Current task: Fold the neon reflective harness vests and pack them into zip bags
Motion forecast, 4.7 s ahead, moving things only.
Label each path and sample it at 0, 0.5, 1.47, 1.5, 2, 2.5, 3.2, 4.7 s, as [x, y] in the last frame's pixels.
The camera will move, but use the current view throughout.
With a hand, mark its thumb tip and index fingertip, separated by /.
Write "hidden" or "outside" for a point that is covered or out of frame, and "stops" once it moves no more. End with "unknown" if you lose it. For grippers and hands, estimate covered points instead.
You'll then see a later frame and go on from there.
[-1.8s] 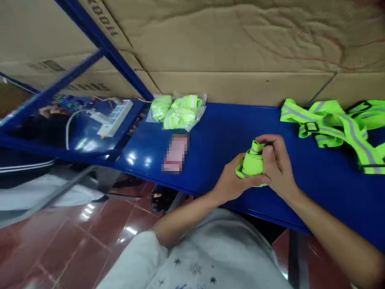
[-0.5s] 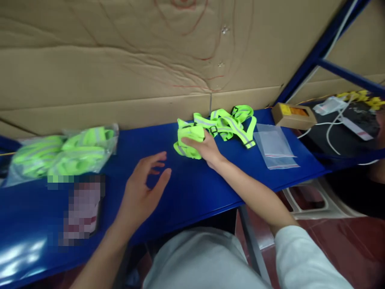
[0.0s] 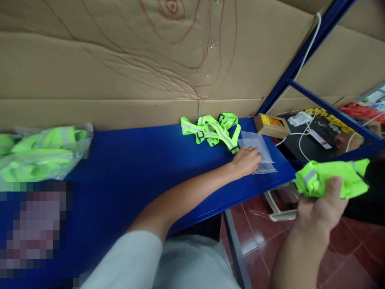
folded neon reflective vest: [332, 178] [283, 167] [170, 163] [170, 163] [171, 162] [167, 161] [163, 164] [149, 156]
clear zip bag: [256, 148] [268, 120] [102, 152] [102, 153] [114, 141] [115, 135] [105, 143] [127, 156]
left hand: [260, 162]/[257, 163] [247, 124]/[246, 128] [141, 162]/[145, 164] [142, 163]/[147, 164] [155, 167]/[159, 165] [145, 157]/[156, 148] [157, 176]/[166, 155] [153, 167]/[167, 165]
right hand: [330, 176]/[343, 168] [281, 170]/[287, 154] [159, 166]/[165, 152] [159, 167]/[165, 153] [164, 161]/[170, 142] [162, 163]/[172, 141] [170, 173]/[170, 145] [150, 170]/[164, 153]

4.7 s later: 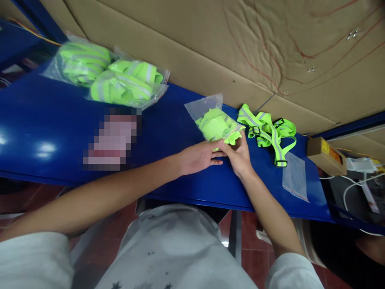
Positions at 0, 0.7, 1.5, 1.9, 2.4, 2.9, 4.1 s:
folded neon reflective vest: [220, 128] [223, 128] [217, 121] [221, 125] [220, 150] [212, 161] [203, 165]
clear zip bag: [213, 120] [221, 126] [217, 123] [221, 126] [221, 147] [213, 155] [204, 160]
left hand: [225, 142]/[228, 144] [214, 138]/[208, 141] [213, 139]/[210, 142] [212, 127]/[214, 119] [223, 130]/[220, 128] [209, 123]/[204, 131] [215, 140]/[214, 136]
right hand: [218, 142]/[227, 132] [223, 134]/[225, 133] [222, 135]/[237, 130] [233, 133]/[239, 129] [244, 148]/[246, 141] [240, 142]/[241, 143] [232, 143]/[234, 146]

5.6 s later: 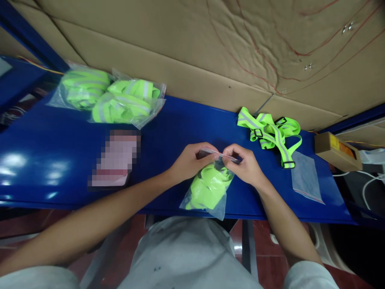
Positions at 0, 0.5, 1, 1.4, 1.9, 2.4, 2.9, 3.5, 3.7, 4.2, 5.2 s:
folded neon reflective vest: [209, 187] [211, 189] [213, 189] [216, 187] [214, 191] [217, 189] [212, 176] [197, 122] [189, 122] stops
clear zip bag: [209, 185] [210, 189] [212, 188] [215, 186] [213, 191] [217, 189] [215, 172] [199, 116] [192, 118] stops
neon harness vest with black buckles: [271, 134] [271, 134] [271, 134] [271, 134] [271, 134] [271, 134] [271, 134] [271, 134] [274, 133] [252, 143] [228, 131]
left hand: [221, 157]/[220, 157] [218, 157]/[221, 158] [215, 156]/[222, 157] [213, 152]/[213, 154] [215, 156]/[214, 159] [218, 155]/[216, 157] [206, 137]/[209, 141] [200, 135]/[202, 118] [214, 159]/[222, 155] [223, 169]/[224, 147] [172, 128]/[168, 92]
right hand: [223, 159]/[223, 159] [222, 159]/[223, 162] [223, 160]/[223, 161] [227, 158]/[227, 160] [221, 163]/[221, 162] [223, 159]/[221, 159] [234, 151]/[227, 149] [247, 141]/[240, 139] [258, 136]/[258, 125] [255, 133]/[246, 131] [306, 132]/[312, 124]

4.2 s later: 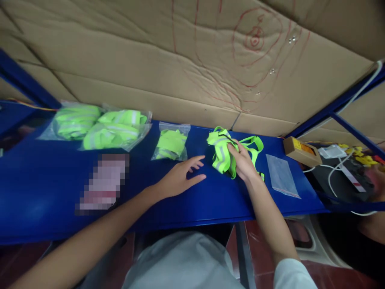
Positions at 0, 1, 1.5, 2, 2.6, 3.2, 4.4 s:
neon harness vest with black buckles: [230, 152] [207, 144] [207, 154] [202, 155] [203, 152] [203, 155] [211, 155]
left hand: [205, 176]/[206, 158] [157, 146]/[153, 121] [169, 147]/[163, 130] unknown
right hand: [228, 143]/[223, 142] [265, 138]/[268, 131] [247, 144]/[252, 134] [209, 164]/[207, 150] [203, 168]/[203, 161] [203, 169]/[198, 155] [202, 175]/[199, 158]

